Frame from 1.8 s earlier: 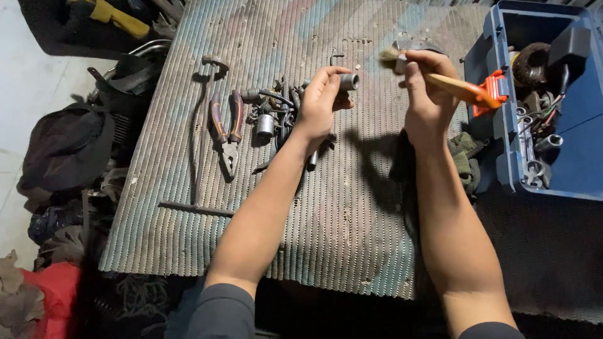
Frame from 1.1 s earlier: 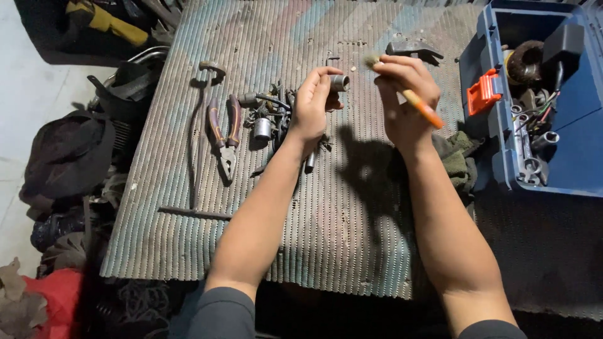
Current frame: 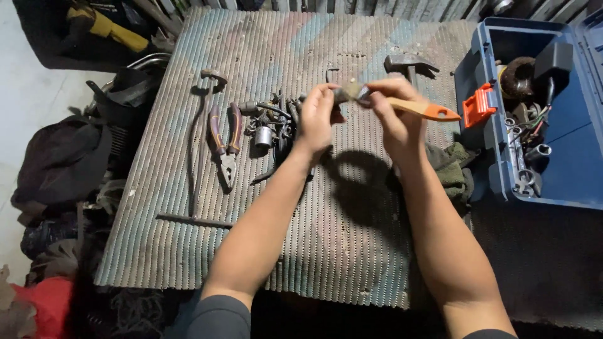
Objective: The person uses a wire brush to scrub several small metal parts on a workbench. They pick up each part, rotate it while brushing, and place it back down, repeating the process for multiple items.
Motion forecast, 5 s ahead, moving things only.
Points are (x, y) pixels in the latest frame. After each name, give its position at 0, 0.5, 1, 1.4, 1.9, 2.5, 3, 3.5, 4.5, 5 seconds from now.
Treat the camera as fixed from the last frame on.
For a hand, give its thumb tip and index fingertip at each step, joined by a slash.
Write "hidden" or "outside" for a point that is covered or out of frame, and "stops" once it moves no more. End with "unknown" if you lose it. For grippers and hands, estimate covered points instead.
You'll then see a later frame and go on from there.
orange-handled brush: (398, 104) (394, 105) (409, 98) (420, 97) (396, 101) (421, 92) (402, 103) (401, 102) (396, 108) (414, 87)
left hand: (327, 88)/(340, 86) (334, 93)/(343, 92) (334, 89)/(347, 88) (335, 92)/(348, 91) (334, 95)/(343, 94) (330, 90)/(345, 90) (332, 91)/(347, 90) (339, 93)/(354, 96) (332, 93)/(341, 90) (332, 93)/(348, 91)
right hand: (373, 91)/(367, 86) (368, 93)/(365, 83) (389, 81)/(384, 79) (396, 81)/(389, 77) (369, 90)/(366, 89) (401, 76)/(389, 81) (371, 89)/(368, 96) (383, 84)/(377, 81) (369, 92)/(362, 89) (395, 80)/(390, 83)

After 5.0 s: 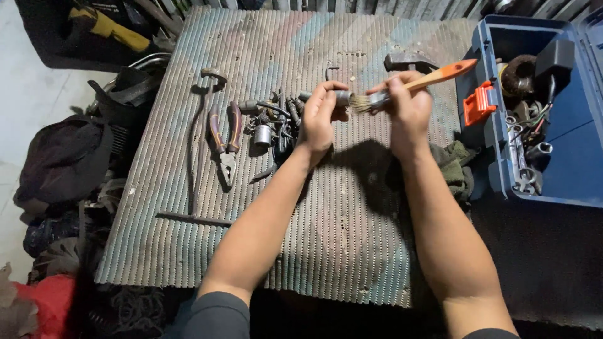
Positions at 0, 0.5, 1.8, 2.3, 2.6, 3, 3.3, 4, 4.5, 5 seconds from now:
orange-handled brush: (414, 85) (442, 87) (400, 101) (386, 110) (388, 108) (389, 111) (383, 114) (376, 123) (425, 104) (423, 88)
small metal socket: (341, 98) (342, 94) (351, 91) (337, 85) (333, 81) (334, 77) (337, 89) (338, 84) (335, 91) (331, 85)
left hand: (332, 90)/(348, 89) (332, 89)/(346, 87) (347, 93)/(349, 84) (339, 91)/(334, 80) (333, 89)/(326, 82) (339, 88)/(327, 85) (332, 89)/(329, 90) (329, 85)/(330, 83) (329, 90)/(332, 85) (327, 84)/(330, 78)
right hand: (394, 78)/(389, 80) (419, 78)/(417, 78) (375, 83)/(369, 78) (368, 93)/(362, 89) (363, 96)/(357, 96) (362, 95)/(357, 95) (356, 93)/(353, 93) (349, 103)/(344, 105) (403, 85)/(400, 76) (414, 74)/(404, 74)

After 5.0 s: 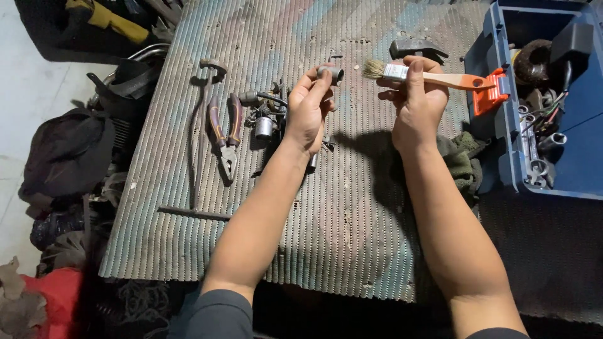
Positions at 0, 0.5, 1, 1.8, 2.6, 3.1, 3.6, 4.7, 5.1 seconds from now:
orange-handled brush: (429, 77) (382, 105) (419, 84) (403, 90) (412, 90) (396, 98) (400, 95) (385, 111) (406, 99)
small metal socket: (333, 74) (341, 85) (349, 81) (349, 91) (346, 93) (345, 92) (351, 88) (371, 91) (369, 84)
left hand: (328, 74)/(332, 67) (346, 82)/(341, 74) (343, 70)/(349, 69) (341, 82)/(349, 88) (338, 81)/(348, 89) (335, 79)/(344, 97) (341, 80)/(351, 99) (323, 75)/(322, 79) (356, 104)/(355, 73)
right hand: (419, 61)/(409, 62) (355, 93)/(355, 84) (400, 65)/(394, 61) (378, 81)/(371, 76) (380, 83)/(374, 73) (370, 90)/(361, 84) (382, 81)/(372, 74) (370, 101)/(372, 84) (371, 88)/(366, 78)

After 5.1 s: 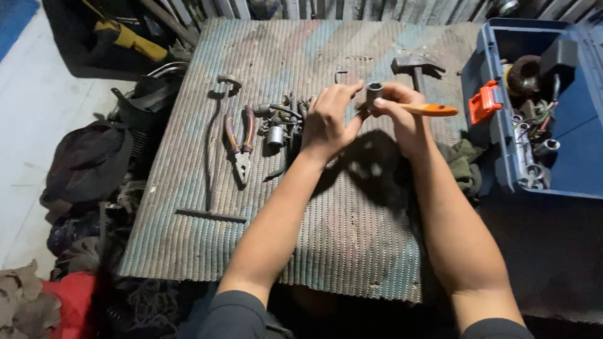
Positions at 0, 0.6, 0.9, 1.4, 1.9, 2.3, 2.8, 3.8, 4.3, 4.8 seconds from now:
orange-handled brush: (408, 109) (417, 109) (418, 109) (419, 109) (407, 107) (411, 107) (420, 106) (420, 102) (406, 109) (421, 108)
small metal socket: (374, 95) (358, 110) (359, 113) (360, 117) (364, 110) (356, 101) (347, 98) (357, 100) (352, 97) (352, 92)
left hand: (362, 114)/(361, 86) (357, 118)/(359, 98) (359, 125)/(355, 110) (362, 131)/(358, 113) (367, 121)/(364, 102) (361, 111)/(360, 93) (339, 107)/(351, 91) (352, 115)/(362, 95) (345, 106)/(356, 88) (341, 105)/(355, 83)
right hand: (376, 99)/(371, 90) (379, 103)/(377, 93) (388, 95)/(389, 88) (415, 82)/(397, 82) (384, 89)/(382, 96) (388, 84)/(377, 95) (392, 89)/(390, 86) (396, 78)/(391, 77) (380, 89)/(379, 81) (397, 82)/(397, 72)

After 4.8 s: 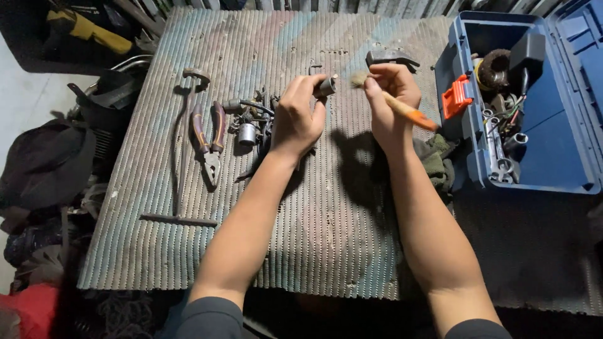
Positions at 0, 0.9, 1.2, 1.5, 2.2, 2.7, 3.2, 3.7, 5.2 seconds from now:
orange-handled brush: (394, 104) (382, 106) (387, 103) (388, 105) (381, 109) (385, 110) (385, 108) (402, 97) (382, 98)
small metal socket: (325, 88) (334, 95) (336, 94) (331, 94) (328, 104) (319, 96) (327, 100) (332, 90) (321, 100)
left hand: (314, 101)/(328, 78) (331, 104)/(335, 87) (336, 105)/(340, 86) (327, 102)/(332, 84) (322, 103)/(333, 104) (313, 92)/(326, 97) (322, 95)/(336, 94) (327, 100)/(332, 83) (313, 92)/(328, 102)
right hand: (368, 77)/(369, 67) (356, 95)/(357, 78) (354, 91)/(356, 77) (348, 94)/(349, 82) (347, 100)/(347, 86) (360, 96)/(360, 75) (345, 96)/(349, 81) (378, 72)/(376, 68) (354, 101)/(351, 93)

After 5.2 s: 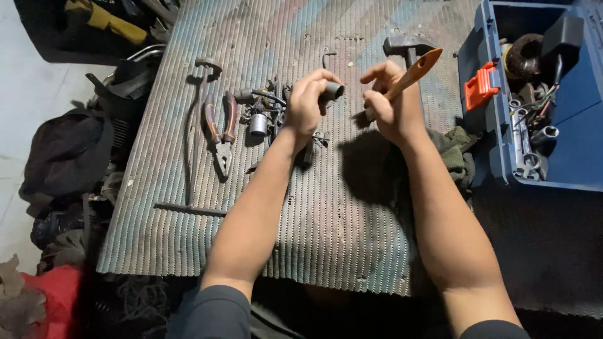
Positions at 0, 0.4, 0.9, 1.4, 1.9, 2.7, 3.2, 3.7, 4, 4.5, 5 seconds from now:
orange-handled brush: (398, 89) (398, 97) (409, 95) (413, 88) (411, 99) (396, 103) (367, 105) (372, 111) stops
small metal socket: (333, 90) (340, 99) (346, 93) (351, 86) (346, 92) (342, 81) (309, 54) (371, 74) (532, 75) hidden hidden
left hand: (324, 82)/(340, 92) (340, 89)/(349, 92) (340, 85)/(342, 92) (356, 98)/(345, 88) (355, 98)/(348, 91) (347, 88)/(338, 84) (307, 68)/(302, 57) (352, 84)/(339, 59) (374, 113)/(372, 99) (369, 111)/(370, 104) (371, 114)/(372, 108)
right hand: (367, 91)/(364, 83) (360, 84)/(358, 80) (371, 73)/(365, 75) (392, 62)/(389, 51) (377, 71)/(372, 69) (373, 74)/(368, 72) (359, 89)/(380, 79) (373, 82)/(374, 65) (523, 86)/(537, 60) (534, 149)/(567, 138) (573, 139)/(568, 146)

